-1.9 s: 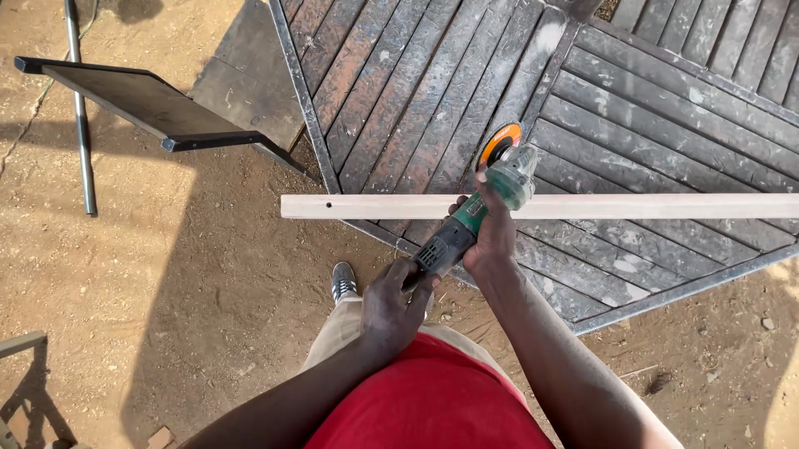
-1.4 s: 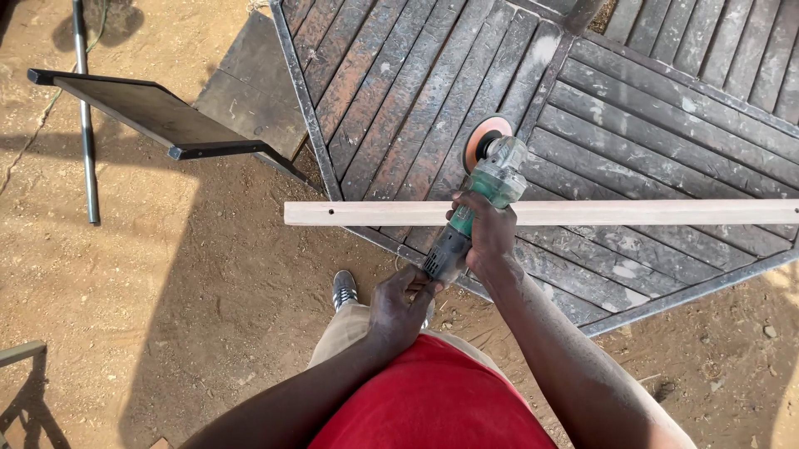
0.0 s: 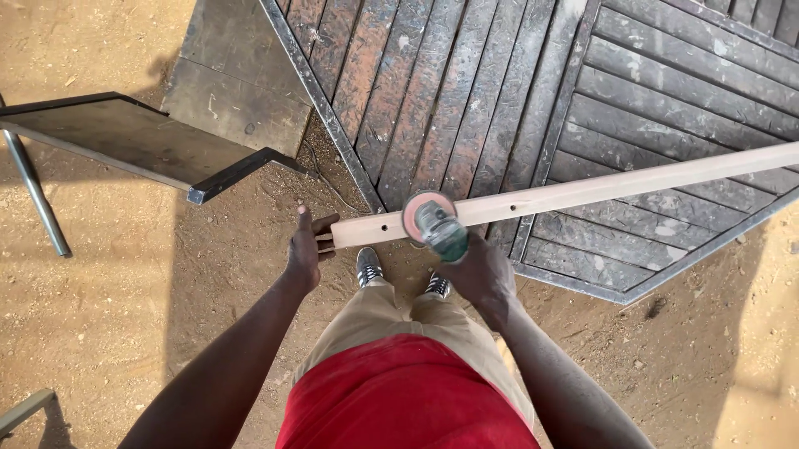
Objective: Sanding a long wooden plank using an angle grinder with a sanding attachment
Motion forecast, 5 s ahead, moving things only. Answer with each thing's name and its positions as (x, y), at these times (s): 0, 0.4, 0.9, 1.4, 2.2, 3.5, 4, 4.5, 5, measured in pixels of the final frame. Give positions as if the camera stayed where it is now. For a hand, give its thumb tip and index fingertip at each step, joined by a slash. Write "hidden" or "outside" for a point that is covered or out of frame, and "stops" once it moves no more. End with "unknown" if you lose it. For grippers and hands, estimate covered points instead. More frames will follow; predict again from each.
green angle grinder with sanding disc: (452, 249) (571, 253) (498, 254) (499, 261) (479, 270) (555, 256) (441, 281) (407, 290) (434, 286)
long pale wooden plank with holes: (668, 176) (675, 175) (690, 170) (687, 170) (680, 174) stops
left hand: (300, 208)/(337, 216) (305, 207)/(338, 216) (303, 210)/(337, 216) (294, 205)/(329, 214) (285, 210)/(325, 216) (275, 211)/(322, 215) (259, 203)/(317, 208) (265, 201)/(319, 210) (269, 203)/(320, 210)
right hand: (432, 264)/(459, 247) (540, 245)/(568, 243) (469, 265)/(496, 250) (469, 270)/(488, 261) (450, 282)/(472, 270) (533, 248)/(545, 253) (412, 293)/(434, 276) (385, 306)/(408, 286) (405, 298)/(431, 281)

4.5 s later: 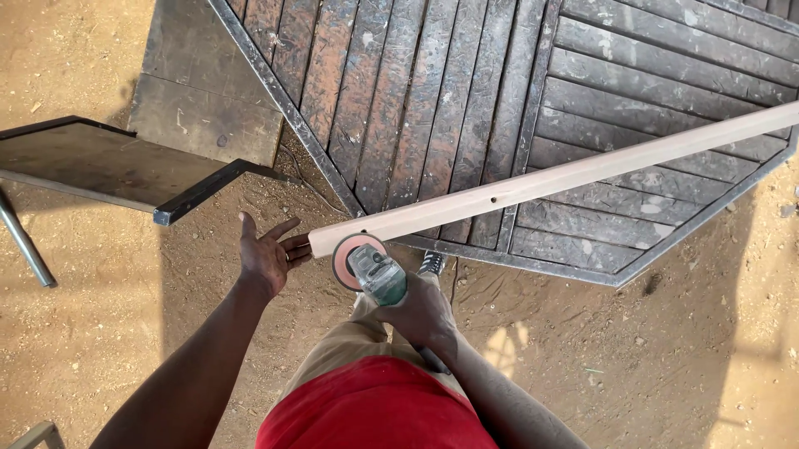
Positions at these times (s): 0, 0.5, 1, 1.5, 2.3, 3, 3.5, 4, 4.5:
green angle grinder with sanding disc: (392, 294) (419, 287) (537, 254) (466, 262) (472, 261) (380, 262) (355, 265) (585, 243) (560, 220)
long pale wooden plank with holes: (649, 153) (652, 152) (654, 151) (652, 152) (651, 152) (648, 152) (635, 156) (656, 153) (678, 145)
left hand: (241, 215)/(299, 219) (245, 217)/(300, 219) (246, 223)/(299, 222) (243, 225)/(298, 223) (247, 224)/(299, 225) (232, 227)/(295, 226) (233, 221)/(293, 224) (267, 221)/(302, 226) (437, 241)/(430, 191)
right hand: (370, 313)/(394, 290) (390, 303)/(417, 283) (509, 246)/(526, 248) (444, 280)/(473, 263) (459, 280)/(481, 262) (371, 281)/(396, 253) (356, 285)/(373, 255) (556, 243)/(577, 242) (543, 239)/(568, 223)

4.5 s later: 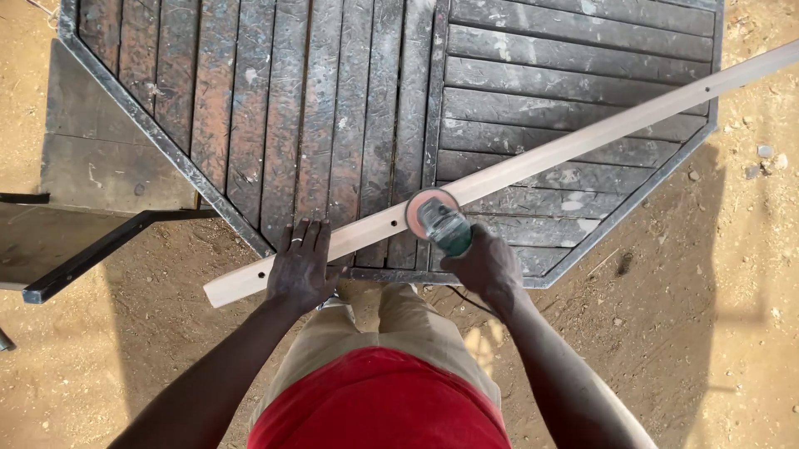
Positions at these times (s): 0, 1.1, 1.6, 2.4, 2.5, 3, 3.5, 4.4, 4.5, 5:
green angle grinder with sanding disc: (454, 239) (589, 203) (585, 211) (596, 230) (594, 239) (453, 260) (549, 221) (485, 262) (451, 278) (550, 245)
long pale wooden plank with holes: (562, 148) (567, 146) (570, 150) (558, 156) (549, 167) (522, 178) stops
left hand: (340, 274)/(327, 224) (368, 248)/(357, 227) (369, 249)/(357, 229) (367, 264)/(352, 232) (354, 276)/(344, 244) (311, 293)/(291, 270) (316, 292)/(288, 273) stops
right hand: (436, 263)/(467, 240) (561, 212)/(581, 202) (560, 221)/(580, 212) (564, 232)/(588, 226) (563, 240)/(585, 239) (421, 279)/(447, 262) (520, 216)/(532, 217) (470, 280)/(475, 269) (438, 303)/(448, 278) (526, 251)/(531, 249)

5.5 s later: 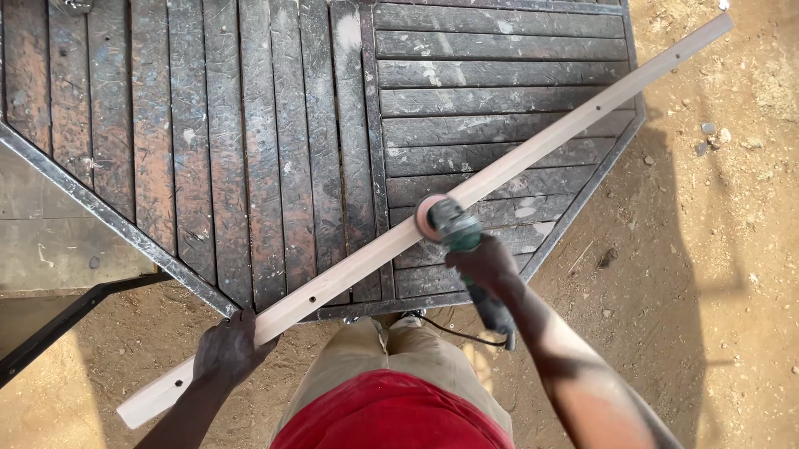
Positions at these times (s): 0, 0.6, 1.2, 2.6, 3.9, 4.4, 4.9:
green angle grinder with sanding disc: (468, 252) (450, 260) (475, 248) (530, 229) (583, 182) (629, 144) (535, 217)
long pale wooden plank with holes: (468, 193) (466, 194) (451, 204) stops
left hand: (276, 339)/(250, 323) (275, 339)/(248, 324) (289, 340)/(247, 327) (412, 251)/(396, 224) stops
right hand: (449, 263)/(453, 259) (439, 280)/(446, 263) (473, 271)/(473, 254) (510, 242)/(521, 235) (559, 194)/(567, 189) (607, 144)/(614, 143) (524, 238)/(530, 223)

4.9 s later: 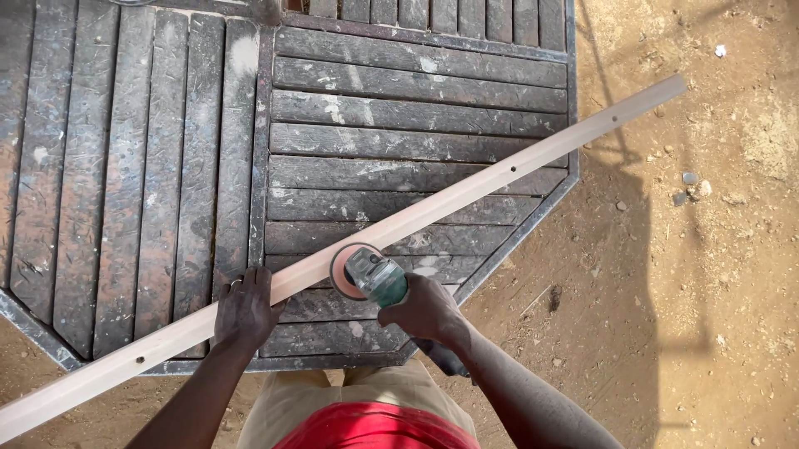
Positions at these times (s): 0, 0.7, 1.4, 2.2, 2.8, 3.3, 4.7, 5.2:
green angle grinder with sanding disc: (395, 294) (357, 320) (439, 383) (343, 338) (339, 334) (493, 259) (576, 198) (544, 207)
long pale wooden plank with holes: (343, 253) (343, 252) (207, 350) (188, 365) (184, 360) (184, 358) (218, 343) (236, 329)
left hand: (283, 306)/(266, 280) (278, 303)/(268, 278) (104, 431)/(86, 404) (227, 365)/(210, 337) (228, 362)/(207, 337) (228, 360)/(205, 338) (374, 267)/(355, 251) (371, 269)/(349, 245)
right hand: (368, 322)/(395, 298) (324, 346)/(354, 322) (406, 376)/(414, 364) (318, 363)/(340, 335) (327, 366)/(348, 332) (469, 260)/(475, 259) (550, 190)/(558, 196) (527, 215)/(528, 210)

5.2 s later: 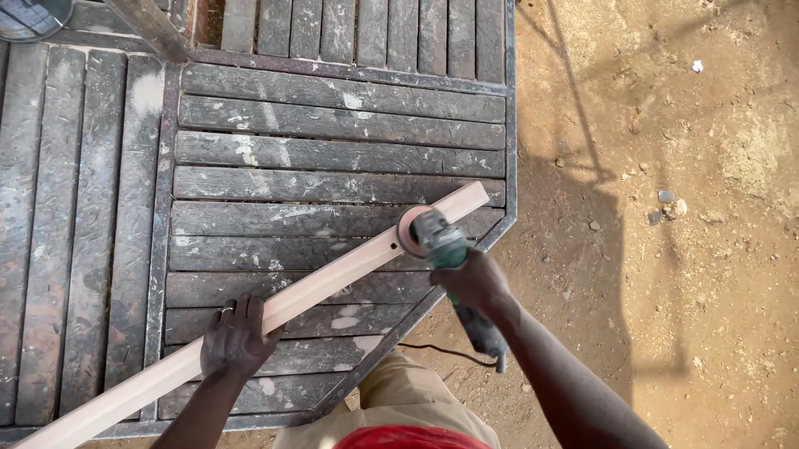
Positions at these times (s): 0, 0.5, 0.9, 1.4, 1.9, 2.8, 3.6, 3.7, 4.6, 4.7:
green angle grinder with sanding disc: (454, 269) (393, 322) (504, 260) (474, 276) (369, 327) (411, 322) (432, 298) (394, 313) (440, 268) (481, 252)
long pale wooden plank with holes: (102, 410) (112, 405) (106, 411) (106, 413) (102, 419) (84, 426) (86, 424) (87, 425) (106, 414) (106, 415)
right hand: (433, 280)/(441, 271) (385, 350)/(391, 320) (480, 259)/(489, 258) (445, 281)/(456, 277) (342, 362)/(372, 331) (379, 345)/(413, 322) (408, 320)/(440, 295) (374, 343)/(404, 312) (422, 295)/(447, 268) (455, 269)/(484, 252)

